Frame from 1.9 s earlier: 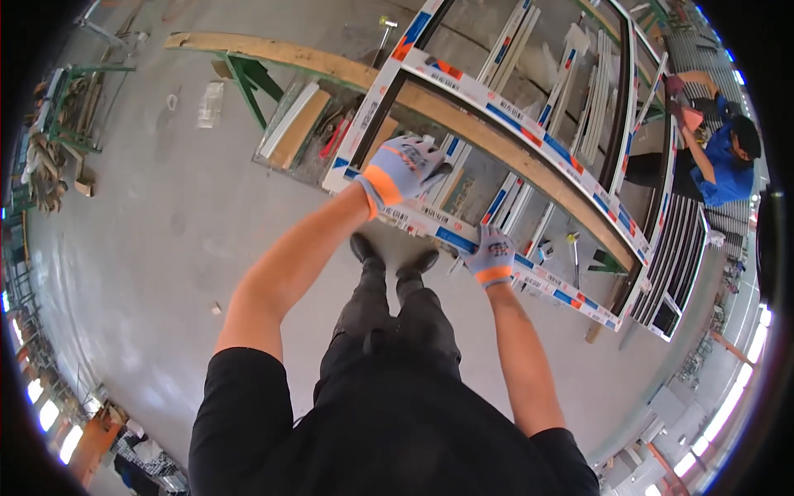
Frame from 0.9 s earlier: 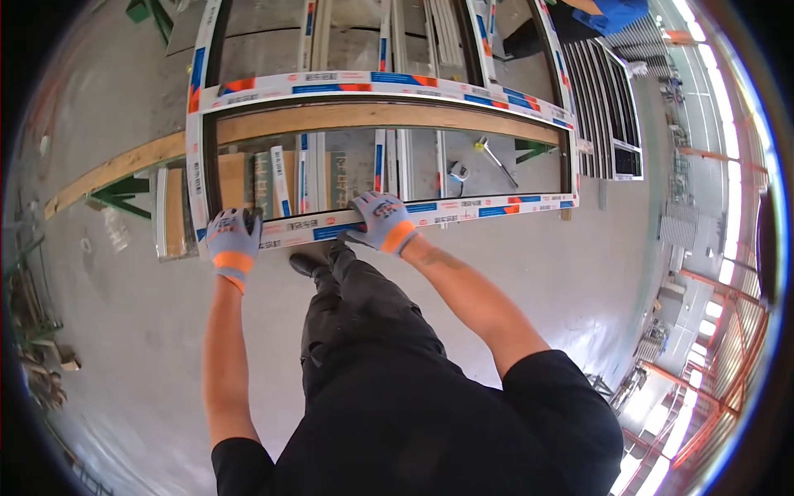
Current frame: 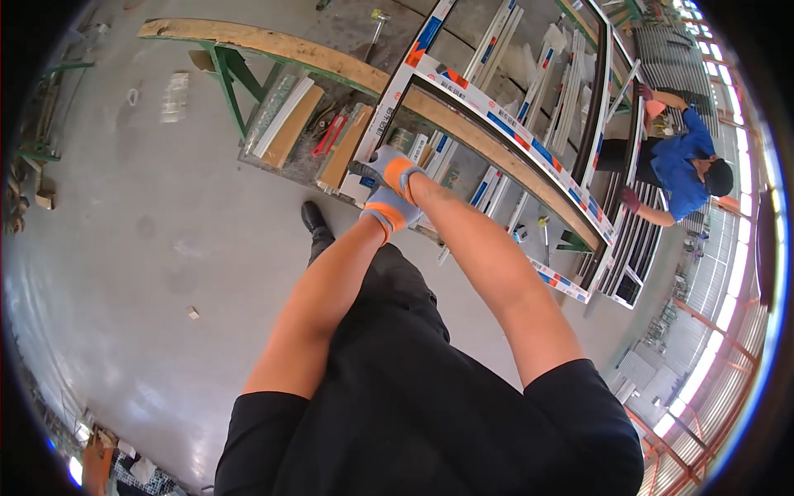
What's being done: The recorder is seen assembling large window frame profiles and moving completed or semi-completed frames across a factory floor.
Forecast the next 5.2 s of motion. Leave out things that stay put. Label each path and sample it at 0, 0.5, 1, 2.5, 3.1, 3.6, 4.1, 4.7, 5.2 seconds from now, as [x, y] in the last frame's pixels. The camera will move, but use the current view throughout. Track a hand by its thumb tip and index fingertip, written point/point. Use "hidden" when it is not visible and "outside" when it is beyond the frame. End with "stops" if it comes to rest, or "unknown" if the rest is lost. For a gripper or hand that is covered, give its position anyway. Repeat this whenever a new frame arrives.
short white glazing bead with blue-orange tape: hidden hidden hidden hidden [292, 207] [280, 209] [435, 167] [467, 108] [436, 75]
short white glazing bead: hidden hidden hidden hidden hidden hidden [427, 162] [423, 55] [422, 37]
small dark hand tool: [361, 169] [438, 184] hidden hidden hidden hidden hidden hidden hidden
left hand: [423, 198]/[422, 181] [421, 210]/[423, 192] [429, 205]/[438, 180] [328, 198]/[313, 191] [279, 230]/[271, 223] [268, 272]/[271, 264] [424, 181]/[428, 185] [434, 77]/[426, 76] [429, 50]/[416, 41]
right hand: [349, 170]/[370, 167] [423, 187]/[444, 171] [462, 224]/[478, 203] [445, 202]/[448, 194] [423, 198]/[428, 188] [410, 200]/[422, 189] [436, 197]/[425, 201] [457, 123]/[457, 131] [428, 86]/[429, 98]

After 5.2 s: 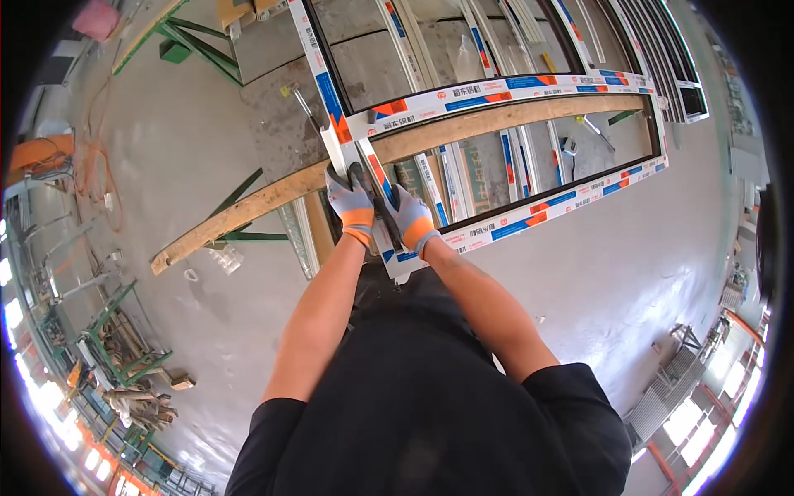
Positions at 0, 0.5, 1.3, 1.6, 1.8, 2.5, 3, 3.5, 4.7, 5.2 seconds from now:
short white glazing bead with blue-orange tape: [378, 176] [381, 171] [509, 200] [565, 260] [607, 282] [685, 264] [706, 189] [686, 121] [685, 116] [699, 135]
short white glazing bead: [336, 159] [339, 153] [508, 285] [565, 302] [613, 307] [692, 254] [694, 142] [687, 118] [684, 114] [691, 141]
left hand: [352, 167]/[336, 164] [355, 165]/[343, 163] [470, 288]/[472, 266] [544, 306]/[553, 292] [592, 308]/[600, 298] [678, 261]/[681, 245] [686, 148]/[682, 142] [681, 125]/[675, 119] [678, 118]/[675, 116] [687, 157]/[684, 151]
right hand: [381, 200]/[392, 196] [388, 193]/[401, 189] [515, 245]/[511, 243] [556, 300]/[560, 283] [596, 316]/[598, 303] [679, 274]/[678, 273] [701, 193]/[700, 194] [686, 132]/[684, 133] [687, 127]/[686, 127] [697, 148]/[693, 145]

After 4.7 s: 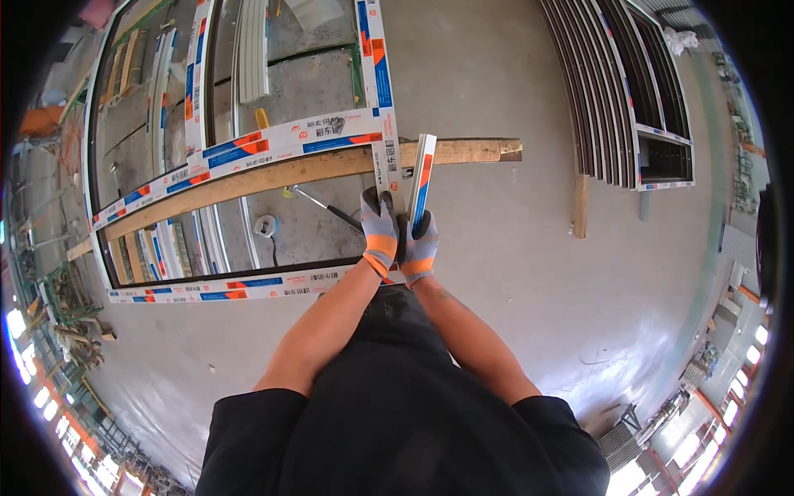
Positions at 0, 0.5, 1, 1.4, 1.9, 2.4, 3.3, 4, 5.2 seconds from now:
short white glazing bead with blue-orange tape: [421, 186] [369, 252] [139, 347] [87, 309] [73, 265] [72, 265] [75, 255] [71, 250] [73, 259]
short white glazing bead: [381, 184] [328, 263] hidden hidden hidden hidden hidden hidden hidden
left hand: [383, 193]/[382, 188] [279, 298]/[269, 284] [182, 402]/[182, 399] [150, 379]/[152, 377] [146, 374]/[149, 373] [93, 335]/[95, 333] [63, 259]/[62, 252] [67, 238]/[64, 232] [69, 241]/[66, 234]
right hand: [402, 217]/[410, 215] [349, 284]/[352, 274] [148, 358]/[149, 353] [92, 321]/[96, 316] [75, 274]/[80, 270] [72, 272]/[77, 270] [74, 264]/[78, 263] [72, 258]/[76, 256] [73, 265]/[76, 262]

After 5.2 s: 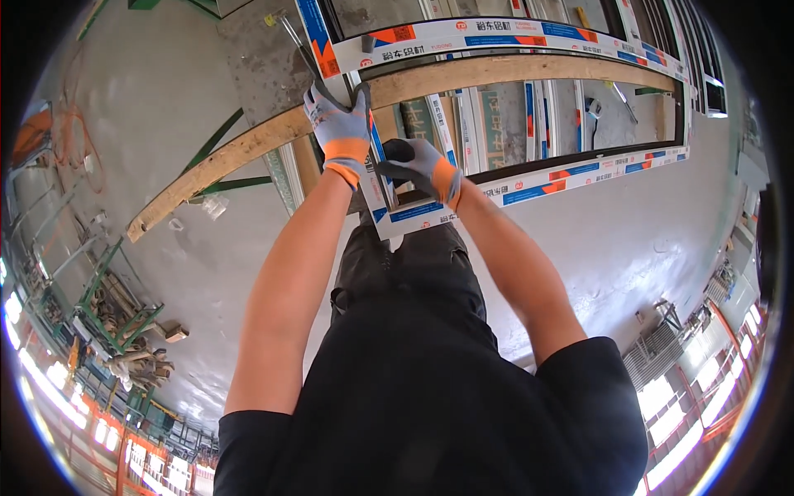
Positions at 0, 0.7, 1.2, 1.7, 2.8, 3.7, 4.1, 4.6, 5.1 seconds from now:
short white glazing bead with blue-orange tape: [376, 143] [384, 143] [379, 134] [377, 162] [369, 165] [380, 190] [388, 141] stops
small dark hand tool: [367, 43] [367, 43] [367, 43] [367, 43] [367, 43] [367, 43] [367, 43] [391, 39] hidden
left hand: [365, 89]/[318, 80] [380, 94]/[321, 75] [381, 89]/[320, 74] [391, 147]/[385, 118] [372, 159]/[371, 146] [399, 165]/[379, 149] [425, 220]/[410, 207] [422, 206]/[424, 192] [450, 230]/[433, 214]
right hand: [379, 159]/[378, 152] [390, 179]/[386, 166] [377, 183]/[393, 174] [362, 203]/[401, 167] [353, 197]/[390, 176] [421, 193]/[430, 185] [384, 98]/[381, 106] [361, 67]/[375, 71] [483, 106]/[465, 110]

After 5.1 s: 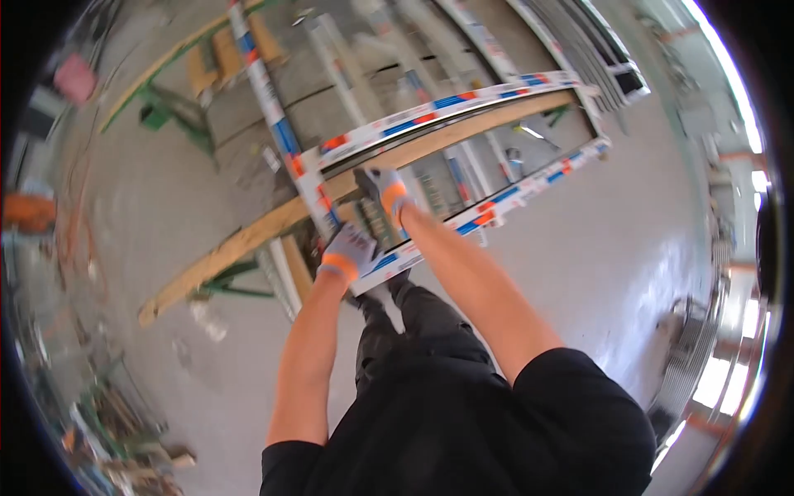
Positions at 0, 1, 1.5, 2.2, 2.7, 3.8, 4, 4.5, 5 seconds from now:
large white window frame with printed tape: [434, 81] [532, 82] [552, 71] [666, 126] [662, 183] [668, 235] [671, 247] [670, 260] [673, 276]
short white glazing bead with blue-orange tape: [328, 208] [463, 193] [522, 128] hidden hidden hidden hidden hidden hidden
left hand: [379, 255]/[364, 249] [565, 179]/[561, 156] [571, 161]/[564, 147] [666, 197]/[663, 183] [654, 223]/[652, 218] [656, 261]/[657, 256] [659, 273]/[660, 267] [657, 286]/[657, 280] [660, 303]/[660, 297]
right hand: [365, 163]/[359, 172] [585, 328]/[585, 331] [578, 316]/[575, 318] [657, 281]/[657, 284] [633, 310]/[631, 311] [631, 317]/[631, 315] [633, 333]/[631, 333] [641, 358]/[639, 358] [634, 366]/[635, 365]

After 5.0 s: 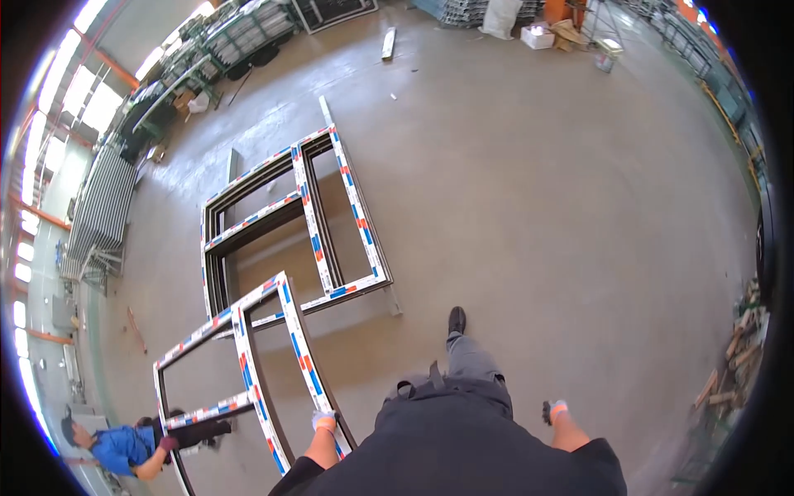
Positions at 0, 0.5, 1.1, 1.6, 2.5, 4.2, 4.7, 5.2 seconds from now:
large white window frame with printed tape: [242, 399] [254, 334] [265, 276] [272, 272] [256, 255] stops
left hand: [337, 409]/[324, 412] [359, 359]/[341, 360] [377, 293]/[353, 297] [392, 296]/[365, 300] [526, 372]/[532, 376] outside outside outside
right hand: [546, 400]/[543, 405] [524, 190]/[523, 198] [427, 296]/[435, 303] [461, 315]/[465, 326] [437, 169]/[445, 173] [338, 465]/[341, 462] [280, 488]/[283, 487] outside

